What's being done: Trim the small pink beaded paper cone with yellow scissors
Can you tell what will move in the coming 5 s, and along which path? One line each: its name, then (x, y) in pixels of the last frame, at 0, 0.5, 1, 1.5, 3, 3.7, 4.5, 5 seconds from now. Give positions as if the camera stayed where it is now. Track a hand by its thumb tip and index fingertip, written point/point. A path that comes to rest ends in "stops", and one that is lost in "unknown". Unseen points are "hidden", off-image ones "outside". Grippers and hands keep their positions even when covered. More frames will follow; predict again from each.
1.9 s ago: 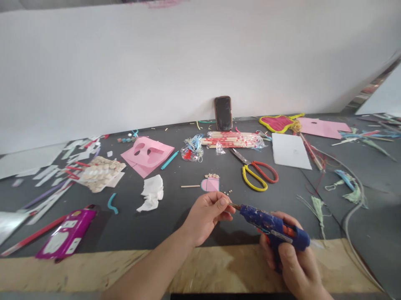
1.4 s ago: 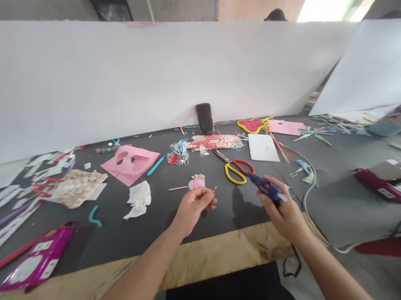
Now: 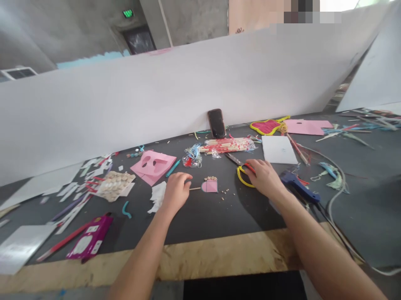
scissors with yellow and red handles: (242, 168) (242, 168) (244, 169) (247, 169) (231, 197) stops
thin wooden stick: (194, 189) (195, 183) (204, 186) (194, 182) hidden hidden hidden hidden
left hand: (190, 181)/(194, 178) (192, 183)/(195, 185) (205, 188)/(208, 186) (196, 180)/(196, 181) (203, 183)/(207, 187) (205, 184)/(207, 195) (204, 184)/(206, 192) (205, 185)/(209, 194)
right hand: (249, 168)/(246, 163) (251, 172)/(249, 167) (253, 173)/(251, 167) (254, 174)/(253, 167) (225, 204)/(222, 184) (221, 209)/(220, 188) (222, 203)/(221, 187) (219, 207)/(221, 187)

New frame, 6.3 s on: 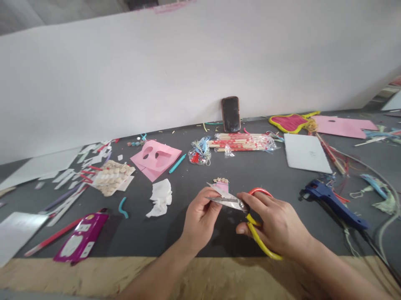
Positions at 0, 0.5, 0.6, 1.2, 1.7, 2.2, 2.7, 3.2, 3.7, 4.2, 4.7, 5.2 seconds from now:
right hand: (237, 227)/(239, 197) (241, 221)/(242, 203) (240, 220)/(242, 201) (237, 227)/(239, 197) (241, 221)/(241, 201) (238, 225)/(241, 196) (240, 222)/(241, 203) (237, 229)/(241, 198) (239, 227)/(240, 202) (239, 222)/(243, 204) (236, 230)/(240, 200) (239, 224)/(242, 204)

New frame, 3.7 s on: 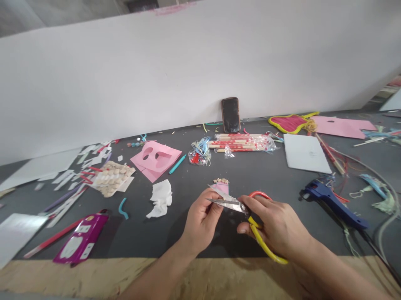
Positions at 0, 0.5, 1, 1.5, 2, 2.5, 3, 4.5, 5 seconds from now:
left hand: (222, 199)/(223, 212) (222, 200)/(224, 206) (222, 200)/(224, 210) (224, 199)/(224, 212) (223, 199)/(223, 208) (222, 200)/(223, 212) (221, 201)/(224, 210) (224, 201)/(224, 215) (222, 202)/(220, 220)

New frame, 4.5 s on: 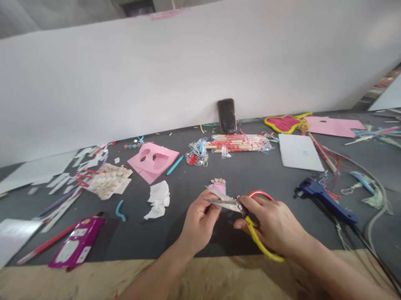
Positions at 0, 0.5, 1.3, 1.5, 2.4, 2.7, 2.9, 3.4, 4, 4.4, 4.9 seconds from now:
left hand: (221, 200)/(221, 214) (219, 200)/(217, 218) (222, 199)/(222, 215) (222, 198)/(222, 206) (220, 200)/(221, 209) (221, 200)/(221, 213) (221, 200)/(222, 212) (224, 202)/(226, 213) (224, 202)/(220, 218) (225, 203)/(224, 215) (224, 202)/(225, 213)
right hand: (236, 222)/(240, 205) (233, 231)/(236, 203) (235, 222)/(242, 212) (234, 219)/(241, 206) (232, 228)/(237, 206) (234, 223)/(243, 215) (235, 222)/(242, 212) (233, 227)/(238, 209) (236, 224)/(243, 215) (232, 233)/(235, 202) (233, 222)/(240, 214)

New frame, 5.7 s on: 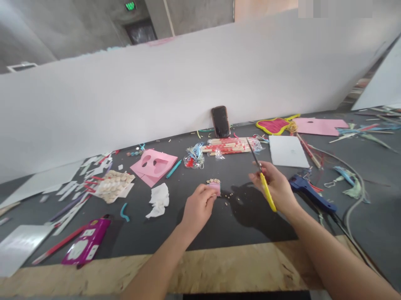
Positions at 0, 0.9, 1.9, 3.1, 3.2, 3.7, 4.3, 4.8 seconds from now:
scissors with yellow and red handles: (262, 175) (261, 174) (239, 198) (234, 205) (234, 205) (234, 204) (234, 205) (235, 208)
left hand: (214, 194)/(219, 194) (227, 189)/(230, 191) (207, 189)/(210, 191) (210, 191)/(210, 197) (209, 192)/(210, 198) (211, 193)/(211, 194) (210, 193)/(212, 201) (210, 194)/(212, 200)
right hand: (250, 175)/(253, 165) (252, 177)/(252, 169) (232, 207)/(231, 187) (226, 210)/(227, 194) (225, 210)/(227, 196) (224, 209)/(228, 198) (223, 214)/(227, 194) (225, 210)/(231, 202)

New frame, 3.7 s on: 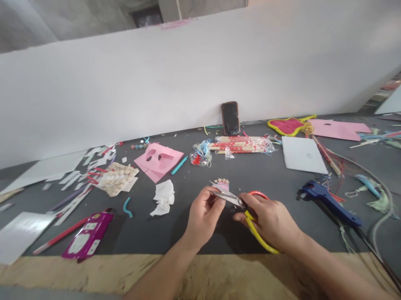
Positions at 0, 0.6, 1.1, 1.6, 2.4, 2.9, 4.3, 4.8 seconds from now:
left hand: (223, 196)/(222, 197) (223, 197)/(223, 204) (222, 197)/(223, 204) (222, 198)/(224, 203) (222, 199)/(223, 202) (221, 198)/(223, 207) stops
right hand: (236, 215)/(240, 202) (235, 219)/(238, 198) (238, 216)/(243, 207) (234, 223)/(239, 196) (238, 215)/(240, 200) (235, 226)/(237, 199) (235, 225)/(239, 199) (238, 217)/(242, 207)

